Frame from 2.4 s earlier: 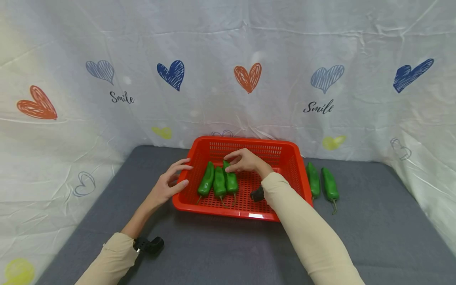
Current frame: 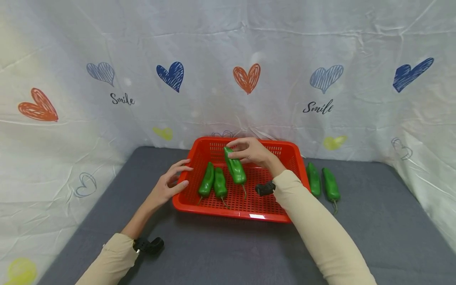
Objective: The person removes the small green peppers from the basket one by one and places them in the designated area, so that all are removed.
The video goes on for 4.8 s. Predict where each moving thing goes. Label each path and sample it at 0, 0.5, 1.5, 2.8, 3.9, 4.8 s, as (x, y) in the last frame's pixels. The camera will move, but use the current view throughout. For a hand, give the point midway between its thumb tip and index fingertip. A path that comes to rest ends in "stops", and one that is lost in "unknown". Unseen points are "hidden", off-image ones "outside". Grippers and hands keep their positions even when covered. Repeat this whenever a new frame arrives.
green pepper: (236, 168) (238, 166) (250, 165) (288, 165) (316, 172) (342, 178)
right hand: (226, 153) (228, 149) (242, 146) (282, 144) (311, 151) (338, 159)

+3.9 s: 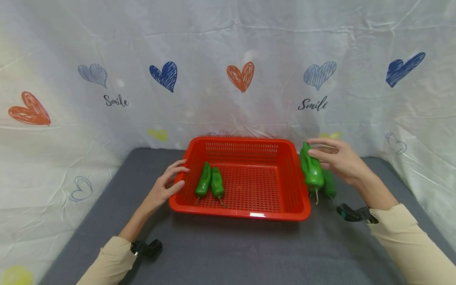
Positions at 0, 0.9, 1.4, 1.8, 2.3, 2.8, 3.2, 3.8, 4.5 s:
green pepper: (311, 169) (338, 174) (343, 178) stops
right hand: (307, 148) (334, 156) (337, 163) (335, 166) (340, 167) (349, 161) (347, 156) (329, 149) (313, 142)

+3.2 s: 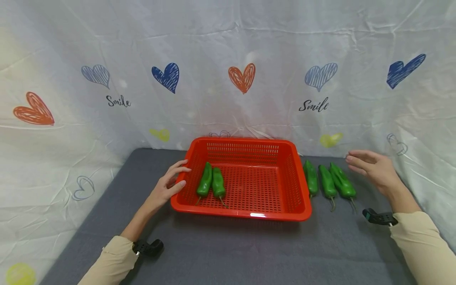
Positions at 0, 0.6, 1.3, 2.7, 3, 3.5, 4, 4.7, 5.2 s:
right hand: (348, 157) (330, 150) (314, 143) (273, 129) (264, 127) (248, 128) (234, 134) (223, 141) (216, 151)

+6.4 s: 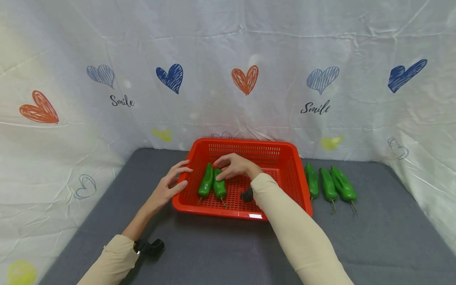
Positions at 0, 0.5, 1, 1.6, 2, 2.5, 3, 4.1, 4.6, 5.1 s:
green pepper: (219, 184) (219, 185) (219, 185) (219, 186) (220, 185) (222, 182) (223, 176) (221, 160) (223, 156) (234, 156)
right hand: (214, 172) (213, 174) (213, 175) (215, 175) (216, 175) (219, 172) (221, 166) (221, 150) (225, 145) (236, 144)

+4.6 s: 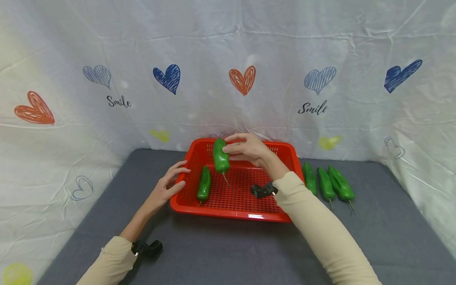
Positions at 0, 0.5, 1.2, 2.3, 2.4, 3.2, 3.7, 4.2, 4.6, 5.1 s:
green pepper: (221, 156) (232, 156) (257, 159) (298, 165) (302, 165) (331, 170) (342, 172) (354, 173) (359, 176) (357, 180)
right hand: (223, 146) (234, 145) (260, 148) (301, 154) (305, 155) (334, 160) (345, 164) (356, 165) (362, 168) (361, 173)

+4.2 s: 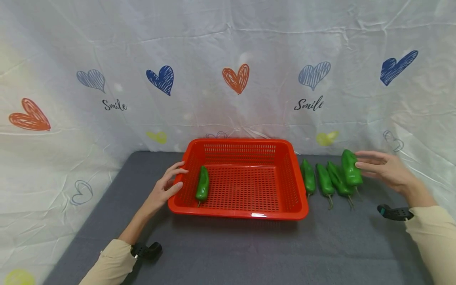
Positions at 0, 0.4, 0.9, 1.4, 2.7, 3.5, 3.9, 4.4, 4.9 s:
green pepper: (351, 169) (357, 171) (355, 176) stops
right hand: (354, 160) (360, 163) (360, 168) (357, 169) (334, 147) (292, 133) (273, 131) (250, 132) (233, 139)

